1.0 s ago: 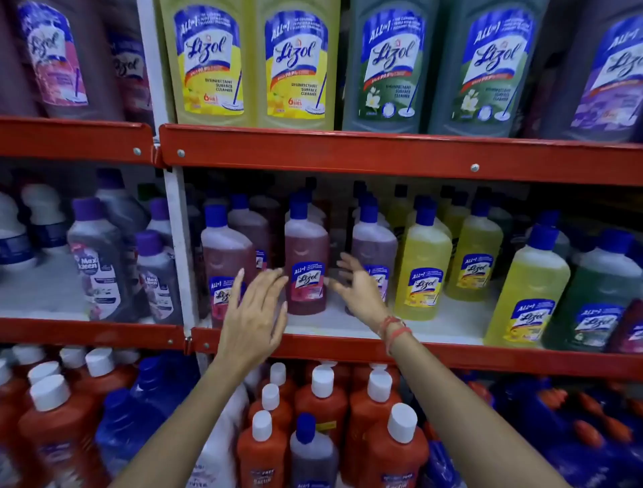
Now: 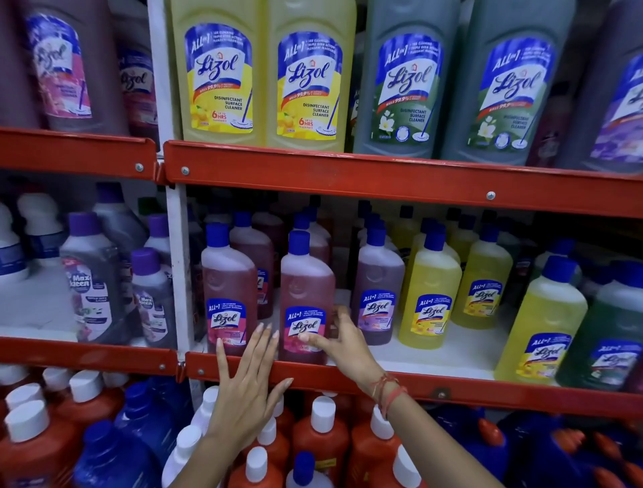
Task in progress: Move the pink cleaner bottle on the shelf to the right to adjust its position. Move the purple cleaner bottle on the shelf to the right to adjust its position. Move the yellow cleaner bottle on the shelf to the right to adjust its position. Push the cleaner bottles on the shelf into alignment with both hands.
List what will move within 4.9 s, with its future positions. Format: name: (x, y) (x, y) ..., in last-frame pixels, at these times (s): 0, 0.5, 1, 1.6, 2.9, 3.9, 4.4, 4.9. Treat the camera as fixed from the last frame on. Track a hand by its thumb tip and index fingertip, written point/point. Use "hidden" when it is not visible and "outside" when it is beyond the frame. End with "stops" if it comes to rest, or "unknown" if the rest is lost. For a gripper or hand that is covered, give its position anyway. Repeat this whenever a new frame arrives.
small purple Lizol bottle: (378, 289) (378, 289) (375, 290) (375, 308) stops
small yellow Lizol bottle: (431, 292) (431, 292) (431, 292) (431, 292) (435, 305) (450, 317) stops
left hand: (287, 378)/(270, 335) (287, 376)/(269, 336) (288, 379)/(270, 336) (287, 377)/(270, 336) (289, 378)/(270, 337) (270, 337)/(268, 313) (256, 321)/(280, 307) (261, 320)/(283, 308)
right hand: (298, 337)/(320, 313) (383, 306)/(395, 300) (364, 314)/(386, 302) (369, 342)/(380, 314) (432, 314)/(438, 299) (371, 319)/(355, 305) (328, 313)/(303, 323) (333, 319)/(309, 333)

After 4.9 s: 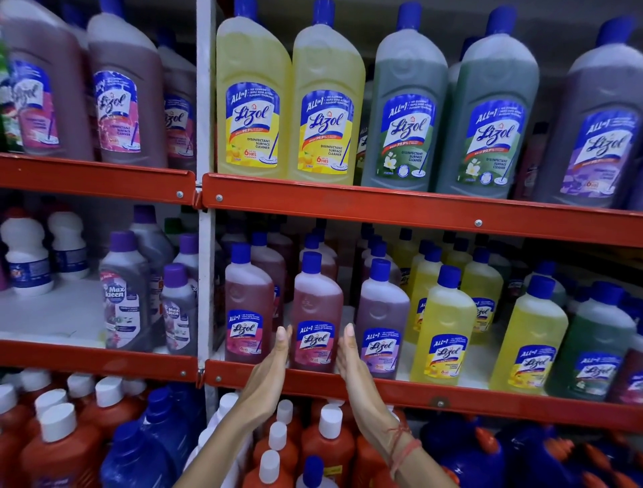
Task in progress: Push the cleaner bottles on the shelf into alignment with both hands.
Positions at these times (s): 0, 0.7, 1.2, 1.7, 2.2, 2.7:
small purple Lizol bottle: (381, 322) (381, 322) (392, 323) stops
small yellow Lizol bottle: (445, 329) (445, 329) (445, 329) (445, 329) (447, 328) (462, 331)
left hand: (282, 328)/(296, 319) (347, 338)/(348, 335) (362, 328)/(390, 352) (360, 337)/(380, 352) (438, 351)/(431, 341) (425, 334)/(441, 345)
right hand: (343, 329)/(321, 342) (415, 346)/(404, 336) (420, 345)/(392, 351) (434, 345)/(405, 357) (482, 348)/(460, 347) (504, 348)/(477, 344)

